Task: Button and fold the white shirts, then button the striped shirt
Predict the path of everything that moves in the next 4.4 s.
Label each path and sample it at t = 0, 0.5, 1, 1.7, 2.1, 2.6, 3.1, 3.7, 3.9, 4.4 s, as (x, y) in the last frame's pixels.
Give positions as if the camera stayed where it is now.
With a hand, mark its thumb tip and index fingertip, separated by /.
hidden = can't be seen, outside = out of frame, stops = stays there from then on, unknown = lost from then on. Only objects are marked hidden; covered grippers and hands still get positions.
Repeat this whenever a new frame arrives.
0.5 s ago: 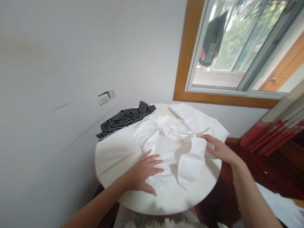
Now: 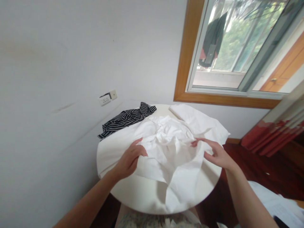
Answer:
white button-up shirt: (170, 155) (167, 170) (172, 176) (165, 173) (166, 174) (167, 172) (166, 171) (164, 172) (164, 174) (165, 171)
left hand: (143, 156)/(145, 160) (142, 143)/(145, 143) (167, 178)/(176, 178) (152, 170)/(157, 168) (163, 192)/(168, 189) (135, 163)/(135, 165) (140, 162)/(140, 164) (130, 166)/(129, 169) (129, 166)/(122, 165) (116, 180)/(113, 175)
right hand: (201, 153)/(195, 147) (213, 189)/(194, 176) (175, 161)/(170, 156) (168, 160)/(167, 163) (168, 170)/(164, 171) (193, 154)/(197, 160) (191, 156)/(193, 157) (201, 157)/(202, 155) (203, 157)/(203, 153) (209, 161)/(208, 157)

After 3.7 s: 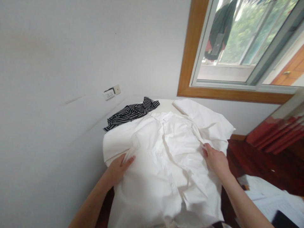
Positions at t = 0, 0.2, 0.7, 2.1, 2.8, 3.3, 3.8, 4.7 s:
left hand: (134, 156)/(134, 159) (134, 157)/(127, 156) (121, 169)/(118, 164) (169, 206)/(172, 205) (171, 204)/(181, 190) (173, 210)/(181, 206) (167, 150)/(168, 152) (162, 132)/(160, 131)
right hand: (204, 151)/(205, 149) (206, 150)/(206, 146) (212, 155)/(211, 151) (183, 202)/(180, 203) (186, 226)/outside (165, 134)/(163, 128) (169, 132)/(165, 128) (164, 133)/(166, 134)

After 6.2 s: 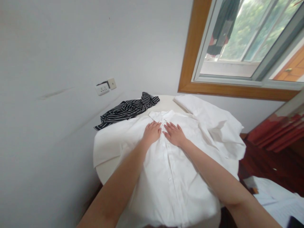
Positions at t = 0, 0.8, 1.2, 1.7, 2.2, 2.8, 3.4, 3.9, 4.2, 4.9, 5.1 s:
white button-up shirt: (169, 165) (166, 160) (166, 160) (165, 162) (166, 165) (166, 163) (166, 162) (166, 158) (165, 157) stops
left hand: (160, 129)/(161, 124) (160, 116)/(161, 116) (160, 116)/(161, 115) (142, 116)/(146, 115) (120, 126)/(115, 126) (116, 121)/(113, 119) (147, 124)/(145, 121) (147, 125)/(144, 119) (152, 127)/(152, 121) stops
right hand: (165, 132)/(165, 125) (166, 131)/(164, 125) (166, 132)/(164, 126) (166, 132)/(162, 129) (162, 136)/(162, 128) (162, 136)/(161, 128) (162, 136)/(161, 128) (161, 136)/(161, 128) (162, 135)/(161, 128) (176, 126)/(178, 120) (176, 126)/(180, 120)

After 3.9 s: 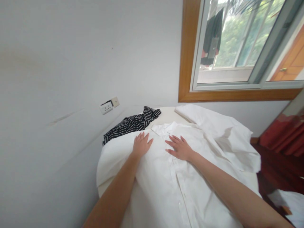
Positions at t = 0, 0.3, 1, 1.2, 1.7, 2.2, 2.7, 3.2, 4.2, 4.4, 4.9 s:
white button-up shirt: (174, 175) (174, 174) (174, 173) (174, 171) (175, 173) (175, 173) (174, 172) (175, 173) (173, 170) (174, 169) (176, 173)
left hand: (152, 139)/(148, 133) (157, 141)/(156, 135) (158, 141)/(156, 135) (157, 141)/(156, 135) (157, 142)/(156, 135) (157, 140)/(155, 134) (154, 127)/(152, 130) (156, 130)/(155, 128) (160, 131)/(158, 126) (162, 131)/(162, 126) (162, 130)/(161, 126)
right hand: (167, 150)/(166, 142) (167, 150)/(166, 141) (181, 137)/(182, 131) (181, 138)/(184, 131) (181, 137)/(185, 131) (181, 137)/(184, 131) (181, 137)/(184, 131) (181, 137)/(184, 131) (180, 137)/(183, 131) (180, 137)/(181, 129) (176, 141)/(176, 133)

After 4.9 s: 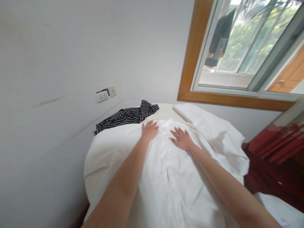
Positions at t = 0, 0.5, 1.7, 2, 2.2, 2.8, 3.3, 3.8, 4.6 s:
white button-up shirt: (166, 170) (168, 174) (167, 178) (167, 178) (167, 177) (167, 178) (165, 181) stops
left hand: (157, 127)/(157, 122) (165, 138)/(166, 132) (167, 141)/(166, 133) unknown
right hand: (171, 138)/(172, 131) (172, 138)/(172, 131) (179, 210)/(166, 186) (176, 147)/(174, 139) (186, 149)/(185, 140) (187, 147)/(186, 140) (155, 145)/(156, 137) (153, 150)/(156, 138) (154, 148)/(157, 138)

